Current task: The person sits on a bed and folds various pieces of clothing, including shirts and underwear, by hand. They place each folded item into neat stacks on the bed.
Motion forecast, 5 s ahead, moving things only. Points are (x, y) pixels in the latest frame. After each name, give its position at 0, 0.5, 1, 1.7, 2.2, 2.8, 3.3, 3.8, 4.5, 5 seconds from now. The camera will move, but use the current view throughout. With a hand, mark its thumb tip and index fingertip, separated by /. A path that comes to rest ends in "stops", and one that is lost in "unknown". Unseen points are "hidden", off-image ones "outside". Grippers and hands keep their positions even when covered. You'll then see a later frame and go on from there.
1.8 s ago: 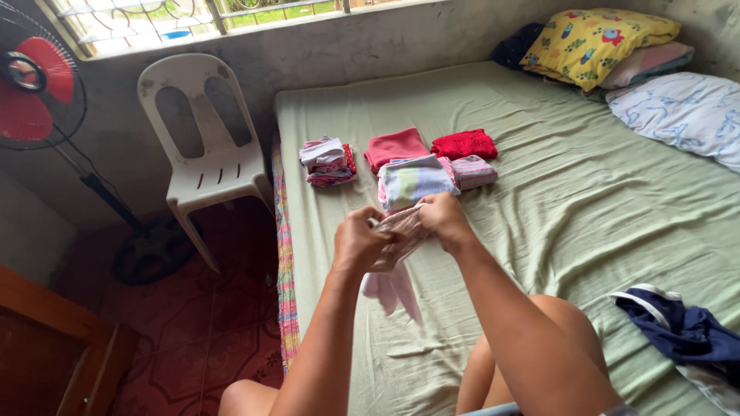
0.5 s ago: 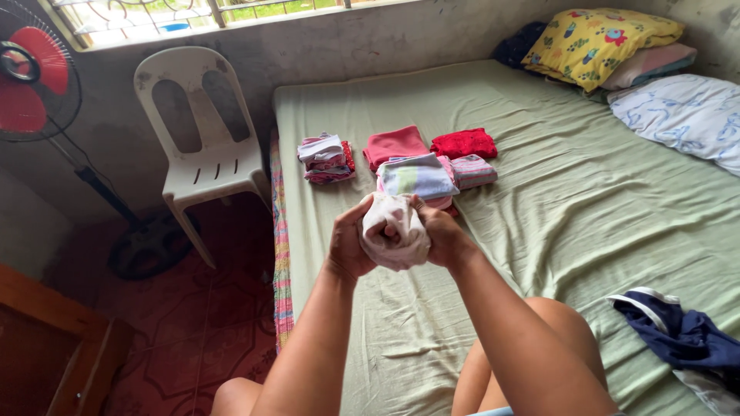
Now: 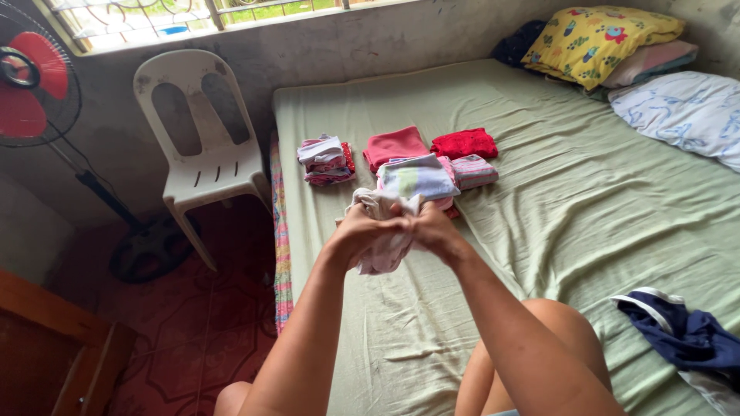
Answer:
pale pink dotted underwear: (382, 231) (391, 230) (406, 230) (372, 225) (368, 219) (382, 219) (416, 242) (395, 243) (394, 230) (387, 224)
left hand: (400, 216)/(398, 211) (359, 222)/(362, 226) (375, 258)/(372, 255) (366, 191)/(378, 198) (336, 182)/(354, 181) (395, 209)/(389, 188) (394, 234)/(394, 240) (387, 213)/(400, 209) (377, 204)/(375, 187) (379, 202)/(402, 212)
right hand: (395, 207)/(392, 211) (423, 175)/(429, 193) (439, 169)/(446, 192) (384, 239)/(382, 231) (410, 210)/(407, 208) (408, 196)/(389, 205) (437, 178)/(425, 187) (406, 211)/(395, 206) (398, 212)/(393, 185) (397, 216)/(389, 179)

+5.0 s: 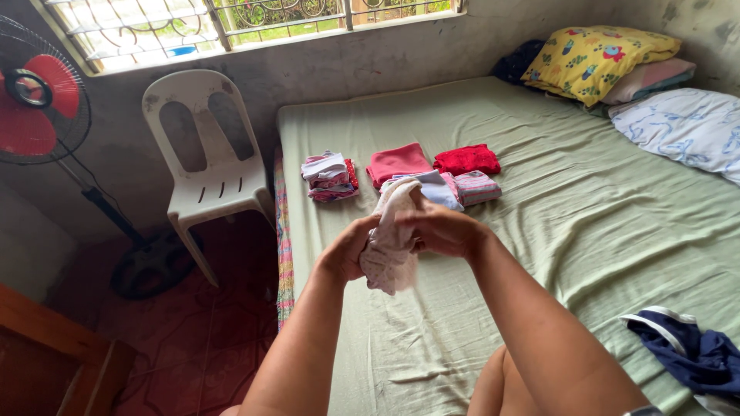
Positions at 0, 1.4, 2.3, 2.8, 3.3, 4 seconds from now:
pale pink dotted underwear: (391, 237) (400, 219) (419, 233) (399, 218) (399, 228) (379, 239)
left hand: (383, 215)/(405, 224) (353, 179)/(343, 166) (368, 199)/(353, 201) (360, 182)/(353, 170) (386, 205)/(348, 210) (366, 202)/(376, 217)
right hand: (401, 228)/(393, 192) (467, 155)/(467, 142) (488, 197)/(474, 191) (454, 166)/(444, 169) (424, 191)/(416, 183) (373, 231)/(369, 223)

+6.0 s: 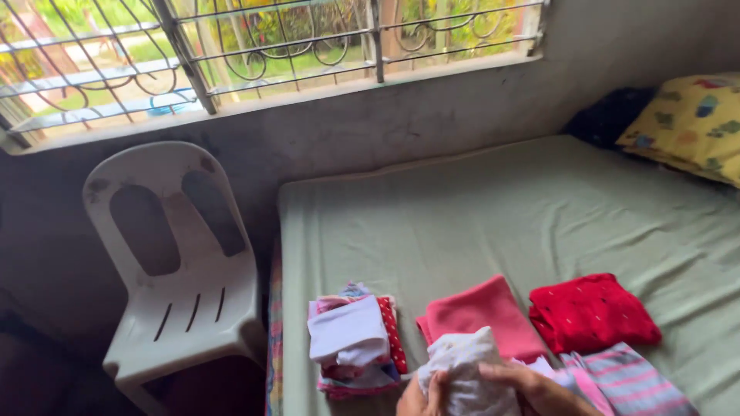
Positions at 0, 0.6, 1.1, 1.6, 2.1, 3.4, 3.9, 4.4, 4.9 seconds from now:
pale pink dotted underwear: (466, 372) (359, 316) (355, 358) (353, 335) (343, 305) stops
left hand: (439, 375)/(437, 364) (348, 290)/(339, 278) (326, 357)/(328, 353) (366, 336)/(346, 313) (527, 381)/(499, 345) outside outside outside outside

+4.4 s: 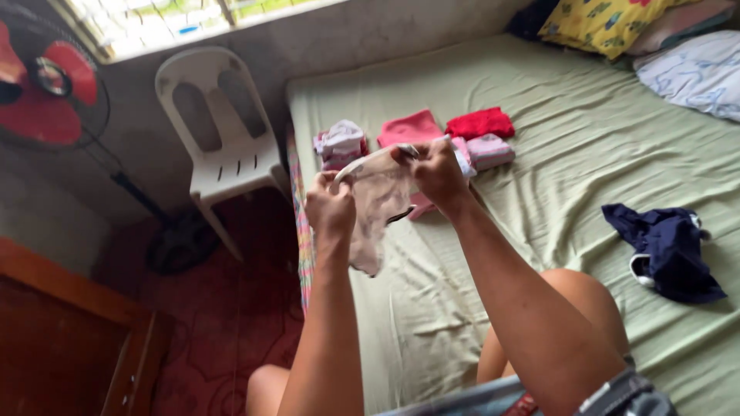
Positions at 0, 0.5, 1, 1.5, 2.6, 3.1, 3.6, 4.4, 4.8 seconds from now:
white butterfly-print tank top with black trim: (379, 202) (411, 220) (415, 215) (410, 258) (413, 229) (416, 246) (411, 245) (446, 253) (404, 250)
left hand: (348, 175)/(344, 178) (372, 189)/(371, 190) (405, 229)/(397, 214) (399, 189)/(403, 198) (390, 195)/(395, 184) (385, 190)/(409, 190) (383, 212)/(386, 218) (398, 245)/(393, 231) (336, 254)/(320, 242)
right hand: (396, 155)/(392, 155) (425, 144)/(420, 147) (431, 130)/(427, 138) (410, 207)/(406, 210) (446, 184)/(446, 191) (428, 202)/(425, 188) (421, 197)/(416, 206) (436, 176)/(434, 194) (447, 182)/(438, 197)

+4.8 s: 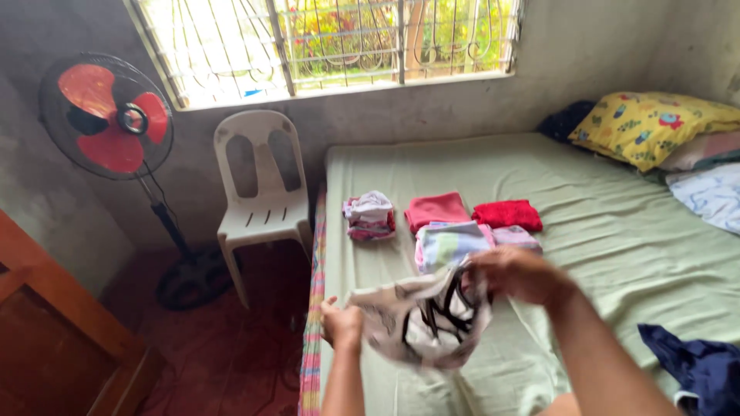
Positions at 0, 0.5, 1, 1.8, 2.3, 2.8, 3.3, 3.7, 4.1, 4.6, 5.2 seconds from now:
white butterfly-print tank top with black trim: (422, 320) (440, 302) (460, 317) (419, 311) (415, 312) (381, 313) (385, 340) (385, 342) (386, 343) (386, 353) (386, 362)
left hand: (354, 313)/(341, 298) (433, 290)/(426, 295) (393, 298)/(393, 277) (362, 240)/(363, 241) (366, 234)/(364, 227) (361, 315)/(359, 308) (363, 377)/(351, 360) (359, 356)/(348, 346) (355, 353)/(354, 347) (336, 369)/(333, 367) (331, 384)/(334, 368)
right hand: (472, 261)/(462, 273) (446, 248)/(424, 235) (475, 259)/(454, 239) (452, 244)/(436, 232) (438, 235)/(430, 231) (431, 319)/(427, 315) (431, 355)/(434, 335) (428, 331)/(430, 330) (421, 347)/(420, 329) (438, 355)/(435, 342) (448, 345)/(441, 346)

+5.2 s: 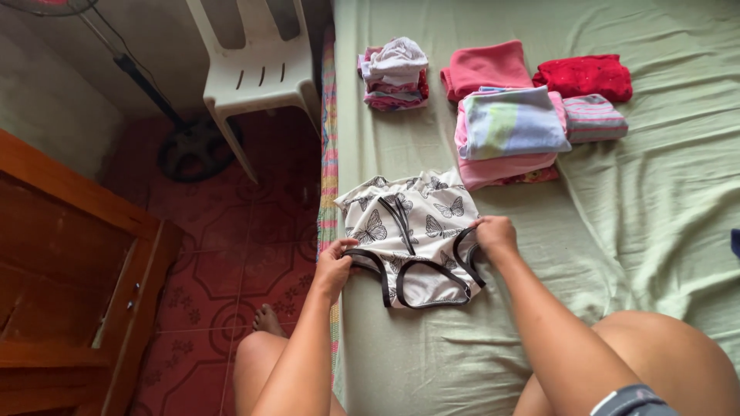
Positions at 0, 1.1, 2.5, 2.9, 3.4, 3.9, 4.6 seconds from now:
white butterfly-print tank top with black trim: (410, 237) (414, 103) (455, 125) (462, 176) (465, 165) (441, 118) (396, 113)
left hand: (351, 256)/(354, 241) (302, 73)/(302, 48) (350, 48)/(336, 65) (491, 76)/(462, 85) (448, 168)/(448, 154) (399, 100)/(398, 89) (372, 108)/(347, 112)
right hand: (481, 222)/(471, 223) (572, 42)/(553, 27) (597, 37)/(594, 45) (456, 119)/(457, 104) (491, 194)/(478, 187) (463, 121)/(455, 115) (396, 108)/(397, 96)

